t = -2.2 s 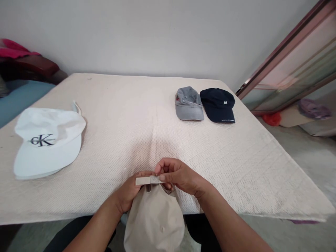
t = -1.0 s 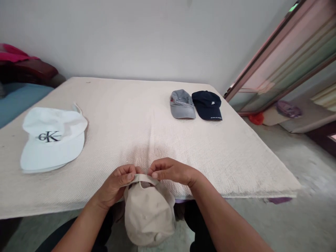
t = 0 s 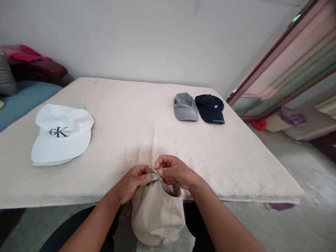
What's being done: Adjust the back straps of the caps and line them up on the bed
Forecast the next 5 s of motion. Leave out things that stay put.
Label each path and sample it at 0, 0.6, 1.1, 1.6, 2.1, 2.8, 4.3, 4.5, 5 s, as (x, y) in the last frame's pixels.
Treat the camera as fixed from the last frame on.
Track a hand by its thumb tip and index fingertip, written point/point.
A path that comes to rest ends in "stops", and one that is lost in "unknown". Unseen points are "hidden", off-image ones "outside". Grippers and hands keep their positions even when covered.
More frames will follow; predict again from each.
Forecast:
beige cap: (158, 212) (165, 206) (163, 203) (164, 203) (165, 203) (166, 195) (159, 96) (164, 101) (163, 103)
left hand: (152, 175)/(149, 179) (157, 172)/(153, 174) (155, 169)/(150, 170) (155, 169)/(159, 173) (156, 169)/(157, 173) (156, 166)/(162, 169) (127, 145)/(128, 143) (126, 146)/(127, 143) (110, 149)/(108, 147)
right hand: (159, 172)/(160, 168) (161, 170)/(161, 167) (159, 169)/(165, 174) (161, 172)/(166, 173) (160, 171)/(166, 171) (165, 159)/(170, 163) (173, 108)/(174, 108) (172, 109)/(175, 110) (170, 117)/(173, 117)

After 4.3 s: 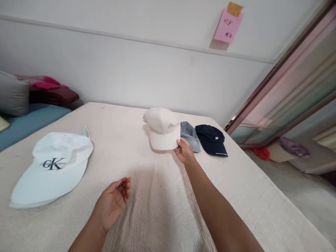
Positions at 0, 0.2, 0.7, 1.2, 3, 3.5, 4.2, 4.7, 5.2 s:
white CK logo cap: (56, 165) (56, 165) (56, 165) (56, 165) (59, 158) (64, 153) (142, 159) (154, 224) outside
left hand: (124, 182)/(126, 179) (123, 182)/(124, 179) (105, 186)/(103, 184) (106, 186)/(105, 184) (55, 189)/(50, 192) (70, 177)/(67, 179) (128, 202)/(126, 210) (127, 197)/(137, 196) (137, 221)/(139, 216)
right hand: (176, 141)/(177, 140) (174, 140)/(176, 141) (171, 148)/(175, 148) (171, 140)/(170, 140) unknown

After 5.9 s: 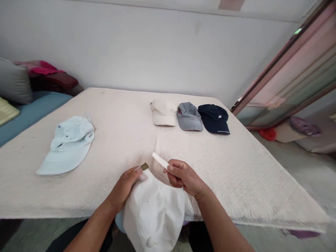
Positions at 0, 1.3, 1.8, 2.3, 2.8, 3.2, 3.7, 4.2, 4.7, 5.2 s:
white CK logo cap: (154, 211) (156, 217) (155, 218) (156, 221) (156, 225) (157, 224) (157, 222) (157, 223) (155, 201) (155, 168)
left hand: (142, 170)/(146, 174) (146, 175)/(148, 174) (148, 174)/(148, 174) (152, 178)/(151, 182) (161, 191)/(160, 187) (158, 185)/(155, 182) (154, 179)/(149, 187) (154, 181)/(148, 181) (138, 163)/(144, 163) (139, 158)/(143, 150)
right hand: (169, 166)/(168, 173) (166, 172)/(170, 178) (165, 175)/(167, 182) (164, 181)/(165, 187) (158, 190)/(152, 180) (158, 186)/(157, 182) (161, 180)/(158, 177) (156, 183)/(155, 179) (172, 165)/(171, 167) (189, 166)/(180, 165)

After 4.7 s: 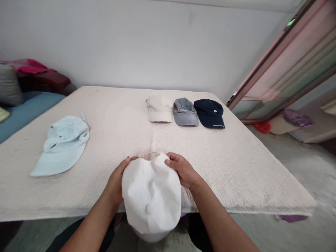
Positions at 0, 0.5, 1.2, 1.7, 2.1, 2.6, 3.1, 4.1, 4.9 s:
white CK logo cap: (152, 196) (151, 165) (229, 155) (234, 156) stops
pale blue polo cap: (62, 145) (62, 145) (62, 145) (62, 145) (62, 145) (67, 141) (156, 160) (144, 213) (145, 212)
left hand: (133, 160)/(139, 160) (135, 155)/(139, 147) (162, 158)/(166, 156) (117, 158)/(114, 156) (42, 185)/(37, 185) (79, 166)/(66, 175) (140, 188)/(146, 189) (137, 189)/(147, 183) (140, 177)/(144, 173)
right hand: (166, 161)/(165, 162) (182, 161)/(174, 160) (265, 163)/(258, 158) (206, 152)/(202, 150) (153, 154)/(150, 154) (138, 161)/(137, 162) (173, 144)/(166, 142) (169, 171)/(163, 171) (159, 166)/(160, 166)

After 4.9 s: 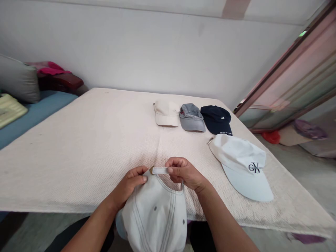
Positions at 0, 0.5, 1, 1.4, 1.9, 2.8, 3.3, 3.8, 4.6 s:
pale blue polo cap: (156, 213) (154, 215) (153, 216) (152, 217) (153, 219) (153, 223) (153, 223) (153, 224) (152, 217)
left hand: (149, 178)/(152, 175) (151, 177)/(153, 177) (151, 177)/(152, 176) (151, 176)/(152, 175) (155, 179)/(155, 180) (154, 179)/(150, 186) (153, 184)/(152, 186) (156, 185)/(153, 187) (151, 180)/(153, 180)
right hand: (168, 169)/(169, 169) (167, 171)/(170, 172) (164, 172)/(167, 174) (163, 175)/(166, 177) (161, 178)/(163, 183) (160, 184)/(164, 188) (159, 183)/(163, 185) (160, 185)/(161, 186) (163, 178)/(161, 180)

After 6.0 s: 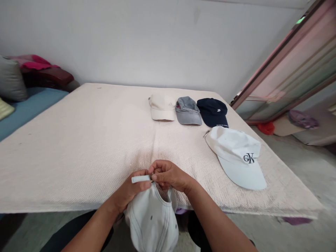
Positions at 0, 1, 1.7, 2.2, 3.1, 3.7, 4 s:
pale blue polo cap: (152, 216) (155, 190) (196, 147) (191, 147) (171, 151) stops
right hand: (152, 177)/(151, 174) (167, 173)/(164, 169) (200, 130)/(197, 126) (194, 148)/(193, 141) (153, 156)/(158, 136) (170, 149)/(189, 114) (176, 149)/(198, 113)

